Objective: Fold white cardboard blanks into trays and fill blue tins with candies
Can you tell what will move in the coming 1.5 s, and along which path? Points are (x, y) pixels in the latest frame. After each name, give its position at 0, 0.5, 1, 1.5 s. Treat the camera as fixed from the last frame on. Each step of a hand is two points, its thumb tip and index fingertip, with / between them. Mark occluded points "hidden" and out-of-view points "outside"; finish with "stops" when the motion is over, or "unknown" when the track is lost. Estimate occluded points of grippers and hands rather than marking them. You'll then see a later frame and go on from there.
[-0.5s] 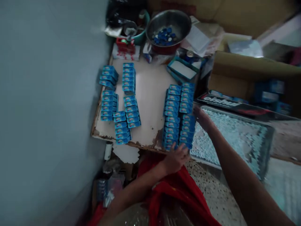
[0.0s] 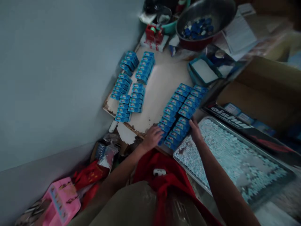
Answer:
left hand: (160, 137)/(163, 134) (152, 126)/(151, 122) (136, 118)/(134, 111) (170, 115)/(169, 106)

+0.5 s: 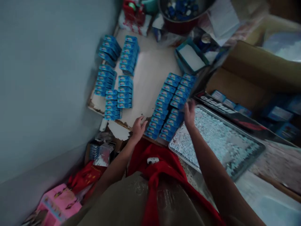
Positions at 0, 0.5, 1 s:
left hand: (147, 121)/(145, 117) (129, 114)/(126, 107) (164, 109)/(162, 99)

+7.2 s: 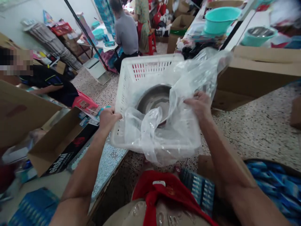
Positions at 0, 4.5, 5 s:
white plastic basket: (155, 104) (137, 127) (143, 114)
clear plastic bag: (181, 110) (128, 111) (148, 101)
shallow steel bowl: (156, 105) (149, 115) (151, 118)
left hand: (119, 118)/(119, 117) (129, 149)/(125, 155) (137, 129)/(134, 132)
right hand: (184, 102)/(190, 99) (163, 111)/(157, 104) unknown

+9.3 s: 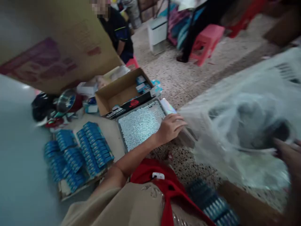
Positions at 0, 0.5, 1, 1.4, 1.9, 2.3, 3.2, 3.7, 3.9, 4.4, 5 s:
blue candy tin: (115, 111) (115, 111) (119, 109) (90, 112) (119, 134) (129, 137) (133, 129) (134, 128) (134, 127) (129, 129) (130, 130)
blue candy tin: (124, 107) (124, 107) (129, 107) (118, 101) (131, 119) stops
left hand: (184, 124)/(187, 125) (112, 110)/(110, 107) (119, 112)/(119, 107) (95, 114)/(90, 112) (122, 134)/(117, 135) (132, 138)/(130, 133) (133, 131)/(134, 127) (135, 130)/(134, 126) (135, 130)/(134, 126) (129, 131)/(129, 127) (133, 133)/(130, 129)

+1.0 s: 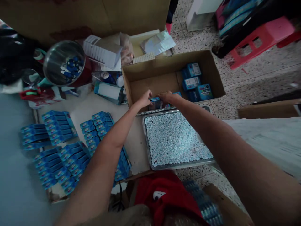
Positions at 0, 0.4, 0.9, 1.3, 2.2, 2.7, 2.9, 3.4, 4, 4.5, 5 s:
blue candy tin: (154, 101) (135, 107) (163, 147) (173, 152) (176, 140) (178, 139) (178, 138) (169, 137) (170, 140) (179, 143) (174, 140)
blue candy tin: (166, 102) (168, 92) (165, 119) stops
left hand: (150, 105)/(152, 97) (140, 111)/(131, 104) (168, 149)/(159, 147) (184, 159)/(173, 147) (173, 142)/(177, 137) (176, 141)/(178, 136) (176, 141)/(178, 136) (167, 140)/(170, 136) (171, 144)/(169, 137) (172, 144)/(178, 139) (175, 143)/(174, 136)
right hand: (153, 100)/(156, 96) (170, 96)/(173, 90) (170, 157)/(169, 136) (172, 161)/(173, 153) (202, 129)/(190, 130) (215, 135)/(200, 135) (214, 136)/(198, 139) (183, 143)/(180, 134) (196, 132)/(190, 131) (211, 139)/(195, 140) (185, 131)/(184, 126)

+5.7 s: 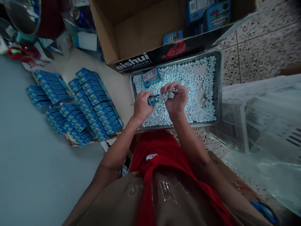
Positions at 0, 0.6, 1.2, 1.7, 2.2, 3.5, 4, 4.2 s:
blue candy tin: (154, 100) (152, 102) (122, 98) stops
blue candy tin: (151, 77) (151, 77) (149, 80) (144, 85) (164, 86) (143, 105) (162, 97) (163, 96)
left hand: (151, 104)/(154, 98) (148, 104)/(150, 97) (125, 102)/(120, 96) (104, 81)/(103, 82) unknown
right hand: (178, 82)/(168, 93) (175, 91)/(174, 93) (149, 83)/(159, 77) (145, 86)/(157, 86) (170, 83)/(169, 90) (147, 96)/(147, 90) (181, 77)/(172, 84) (193, 72)/(179, 84)

